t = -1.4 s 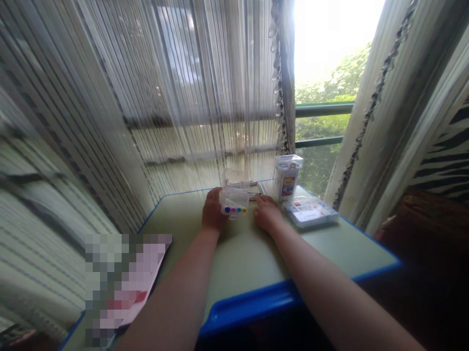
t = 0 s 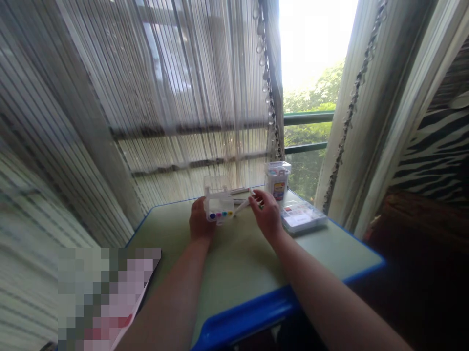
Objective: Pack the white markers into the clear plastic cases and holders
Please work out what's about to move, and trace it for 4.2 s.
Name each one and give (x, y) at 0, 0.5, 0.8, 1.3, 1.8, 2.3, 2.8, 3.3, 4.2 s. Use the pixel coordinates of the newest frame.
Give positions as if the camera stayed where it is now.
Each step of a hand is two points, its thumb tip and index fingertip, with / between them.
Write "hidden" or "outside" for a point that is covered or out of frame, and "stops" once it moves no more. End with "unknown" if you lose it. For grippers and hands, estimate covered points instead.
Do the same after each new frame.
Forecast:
white marker with brown end: (244, 204) (248, 201) (257, 192) (231, 208) (229, 209) (232, 208) stops
left hand: (215, 209)/(208, 200) (214, 209)/(208, 199) (215, 210)/(209, 200) (220, 210)/(213, 201) (221, 210)/(215, 201) stops
right hand: (251, 197)/(252, 192) (261, 191)/(261, 191) (278, 185)/(279, 190) (233, 214)/(239, 214) (234, 215)/(232, 213) (236, 214)/(234, 213) stops

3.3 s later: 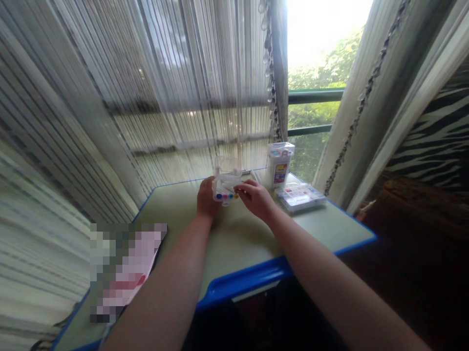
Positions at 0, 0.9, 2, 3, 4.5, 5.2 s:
white marker with teal end: hidden hidden (257, 181) (259, 186) (256, 180) (236, 193)
right hand: (239, 191)/(233, 192) (239, 192)/(234, 192) (255, 196)/(253, 191) (259, 193)/(260, 191) (262, 178)/(261, 178) (235, 195)/(232, 192)

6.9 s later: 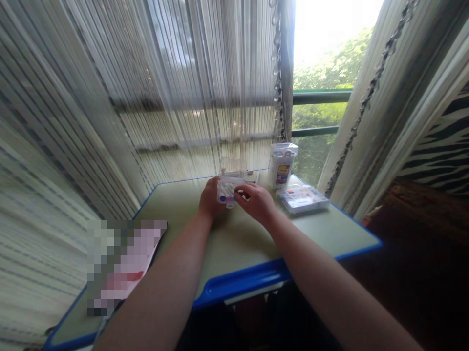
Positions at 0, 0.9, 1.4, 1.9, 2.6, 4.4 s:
right hand: (237, 194)/(234, 193) (235, 195)/(231, 192) (243, 188)/(242, 179) (255, 200)/(252, 183) (258, 196)/(260, 190) (271, 179)/(266, 176)

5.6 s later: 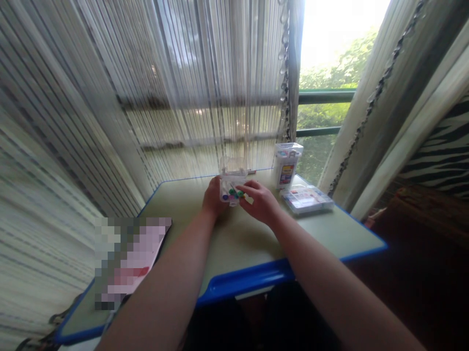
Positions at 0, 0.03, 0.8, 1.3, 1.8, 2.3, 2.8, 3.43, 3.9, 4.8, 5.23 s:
white marker with green end: (236, 191) (235, 191) (235, 191) (235, 191) (235, 192) (235, 191) (235, 191) (233, 190) (233, 190) (228, 186) (227, 187)
right hand: (238, 198)/(233, 190) (238, 197)/(234, 190) (238, 198)/(236, 193) (239, 198)/(235, 193) (239, 196)/(235, 193) (239, 195)/(235, 192) (240, 193)/(237, 195) (234, 195)/(233, 192) (235, 193)/(232, 189) (252, 196)/(248, 179) (254, 186)/(254, 180)

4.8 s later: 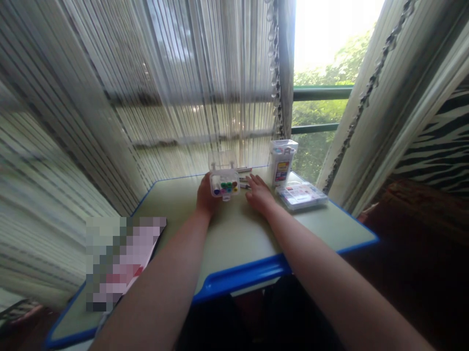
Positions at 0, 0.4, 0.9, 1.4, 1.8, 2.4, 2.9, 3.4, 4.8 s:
white marker with dark blue end: (245, 179) (245, 179) (243, 176) (238, 171) (255, 155) (240, 170) (225, 183) (222, 186) (216, 186)
left hand: (226, 186)/(219, 177) (222, 186)/(215, 177) stops
right hand: (248, 194)/(244, 177) (250, 184)/(250, 178) (248, 178)/(244, 176) (242, 176)/(244, 177) (251, 164)/(255, 157) (224, 175)/(224, 175) (218, 187)/(216, 177) (218, 191)/(214, 185) (216, 192)/(211, 184)

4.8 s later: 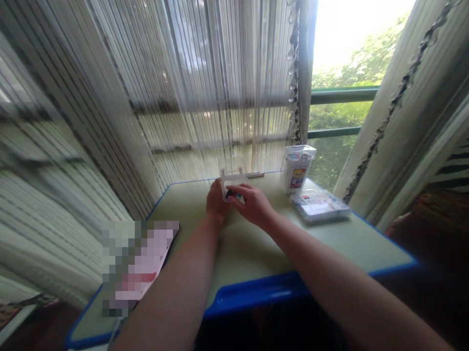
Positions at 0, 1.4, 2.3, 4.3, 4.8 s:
white marker with dark tip: hidden hidden hidden (260, 189) (258, 171)
right hand: (229, 198)/(224, 190) (234, 195)/(226, 192) (235, 191)/(230, 186) (259, 176)/(259, 179) (273, 165)/(271, 165)

